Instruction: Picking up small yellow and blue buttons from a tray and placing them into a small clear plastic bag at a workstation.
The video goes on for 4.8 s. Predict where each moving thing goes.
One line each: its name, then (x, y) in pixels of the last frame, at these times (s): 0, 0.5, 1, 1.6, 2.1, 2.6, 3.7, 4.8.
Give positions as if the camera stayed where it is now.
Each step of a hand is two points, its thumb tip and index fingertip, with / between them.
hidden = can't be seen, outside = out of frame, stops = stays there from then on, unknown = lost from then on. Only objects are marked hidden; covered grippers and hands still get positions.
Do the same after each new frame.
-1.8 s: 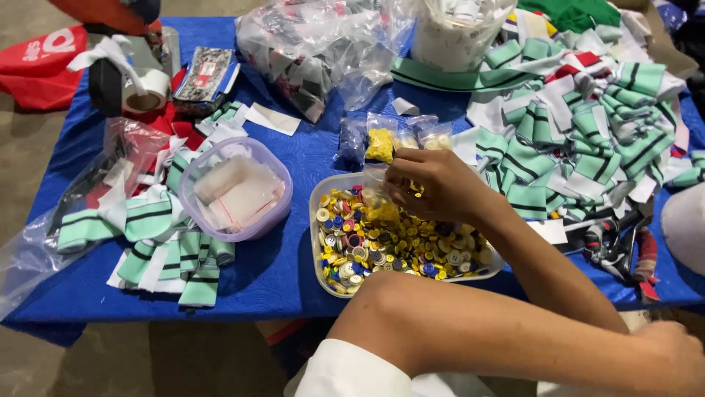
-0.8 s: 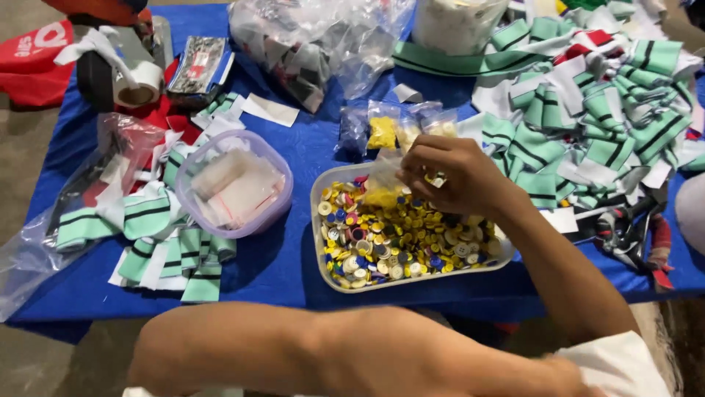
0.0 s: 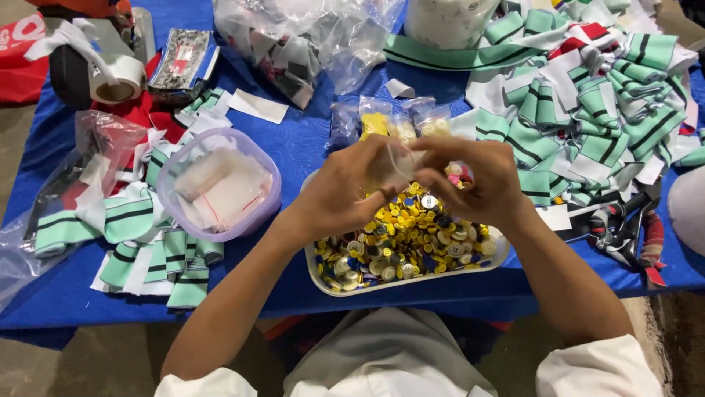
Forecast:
small clear zip bag partly filled with yellow buttons: (391, 168) (373, 176) (373, 178) (375, 179) (376, 183) (376, 188) (376, 177) (389, 178)
left hand: (401, 191)/(405, 154) (396, 194)/(390, 168) (396, 203)/(390, 170) (396, 196)/(385, 174) (394, 204)/(386, 177) (395, 208)/(389, 179) (393, 207)/(391, 163) (394, 210)/(396, 188)
right hand: (417, 173)/(411, 154) (404, 225)/(387, 214) (410, 196)/(396, 193) (420, 182)/(402, 178) (419, 188)/(403, 183) (408, 184)/(389, 171) (398, 182)/(388, 180) (415, 174)/(408, 169)

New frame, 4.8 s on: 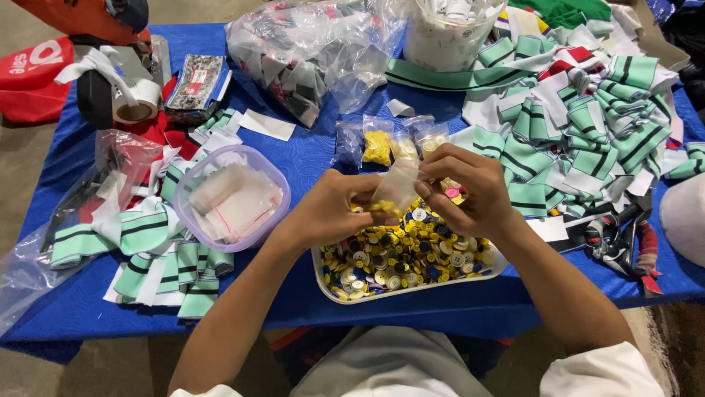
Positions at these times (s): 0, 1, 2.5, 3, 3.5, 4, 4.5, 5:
small clear zip bag partly filled with yellow buttons: (394, 190) (399, 187) (370, 184) (371, 182) (372, 184) (376, 187) (382, 200) (382, 199)
left hand: (400, 220)/(402, 199) (402, 215)/(397, 202) (398, 201)/(396, 175) (398, 199)/(386, 166) (398, 197)/(390, 174) (400, 203)/(396, 178) (405, 222)/(399, 190) (403, 220)/(399, 191)
right hand: (419, 185)/(413, 181) (423, 182)/(416, 178) (395, 236)/(378, 215) (404, 194)/(386, 193) (409, 199)/(392, 195) (413, 191)/(402, 187) stops

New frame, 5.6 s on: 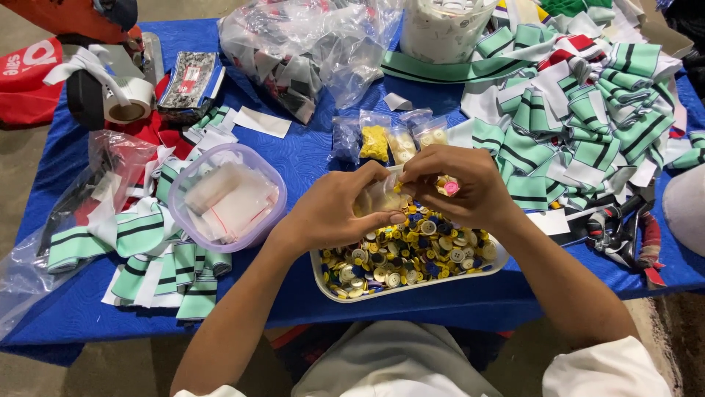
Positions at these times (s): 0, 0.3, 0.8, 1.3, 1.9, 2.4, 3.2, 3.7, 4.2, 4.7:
small clear zip bag partly filled with yellow buttons: (380, 194) (379, 190) (390, 189) (391, 187) (386, 183) (378, 178) stops
left hand: (401, 219)/(393, 185) (400, 211)/(393, 181) (396, 216)/(398, 176) (396, 217)/(396, 188) (393, 212)/(397, 175) (396, 202)/(392, 159) (398, 201)/(388, 171) stops
right hand: (407, 187)/(401, 181) (404, 186)/(394, 183) (421, 183)/(410, 180) (428, 186)/(412, 178) (420, 182)/(406, 178) (411, 183)/(404, 175) (396, 213)/(383, 205) (397, 198)/(379, 194) (401, 197)/(392, 192) (409, 179)/(396, 173)

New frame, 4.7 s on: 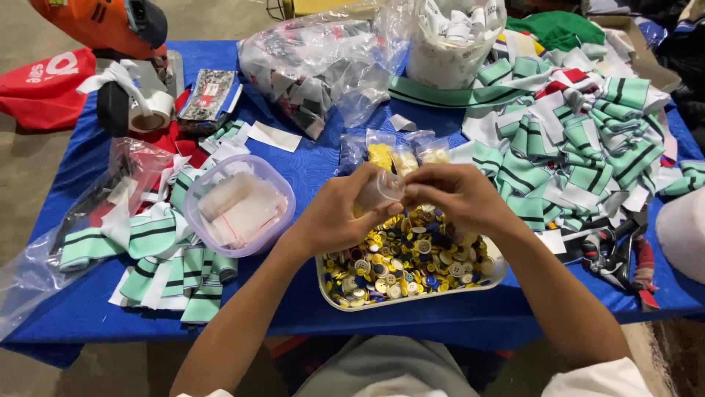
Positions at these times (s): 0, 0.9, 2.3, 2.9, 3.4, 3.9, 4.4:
right hand: (411, 192)/(398, 187) (409, 197)/(398, 185) (408, 203)/(388, 196) (384, 241)/(368, 243) (393, 227)/(376, 227) (405, 207)/(392, 201) (408, 205)/(395, 198)

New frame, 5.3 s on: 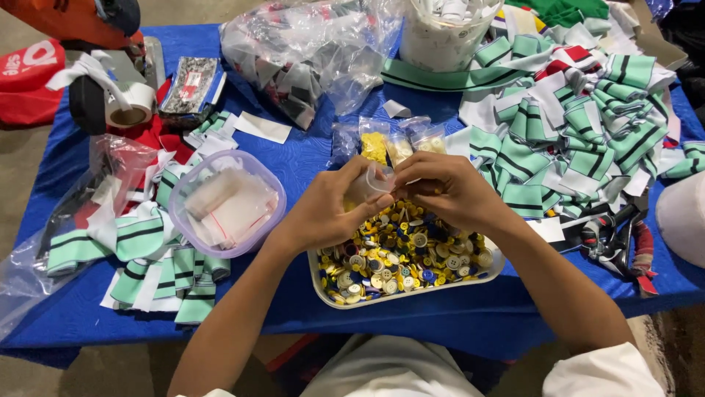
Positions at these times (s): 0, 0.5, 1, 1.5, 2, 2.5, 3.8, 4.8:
small clear zip bag partly filled with yellow buttons: (368, 184) (369, 185) (372, 190) (380, 201) (379, 203) (368, 184) stops
left hand: (391, 204)/(385, 181) (392, 205)/(386, 181) (393, 209)/(388, 186) (395, 224)/(392, 197) (396, 228)/(394, 198) (390, 204)/(385, 182) stops
right hand: (404, 189)/(388, 183) (404, 199)/(392, 192) (410, 183)/(393, 170) (408, 193)/(401, 184) (411, 194)/(395, 191) (395, 239)/(373, 222) (402, 194)/(382, 189) (404, 202)/(391, 201)

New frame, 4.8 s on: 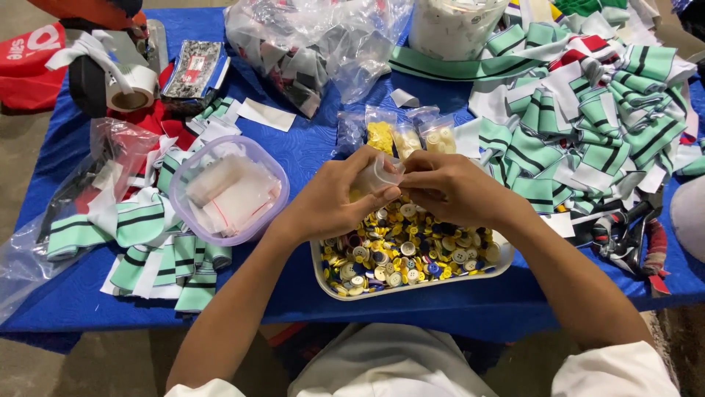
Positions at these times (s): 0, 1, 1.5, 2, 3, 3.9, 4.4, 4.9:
small clear zip bag partly filled with yellow buttons: (377, 176) (376, 177) (377, 178) (389, 189) (379, 185) stops
left hand: (400, 196)/(394, 172) (398, 196)/(394, 172) (399, 197)/(395, 173) (398, 216)/(399, 187) (402, 207)/(401, 178) stops
right hand: (410, 193)/(397, 192) (407, 221)/(389, 215) (415, 183)/(398, 177) (414, 183)/(404, 181) (405, 225)/(394, 213) (411, 196)/(386, 188) (415, 184)/(388, 173) (421, 193)/(389, 184)

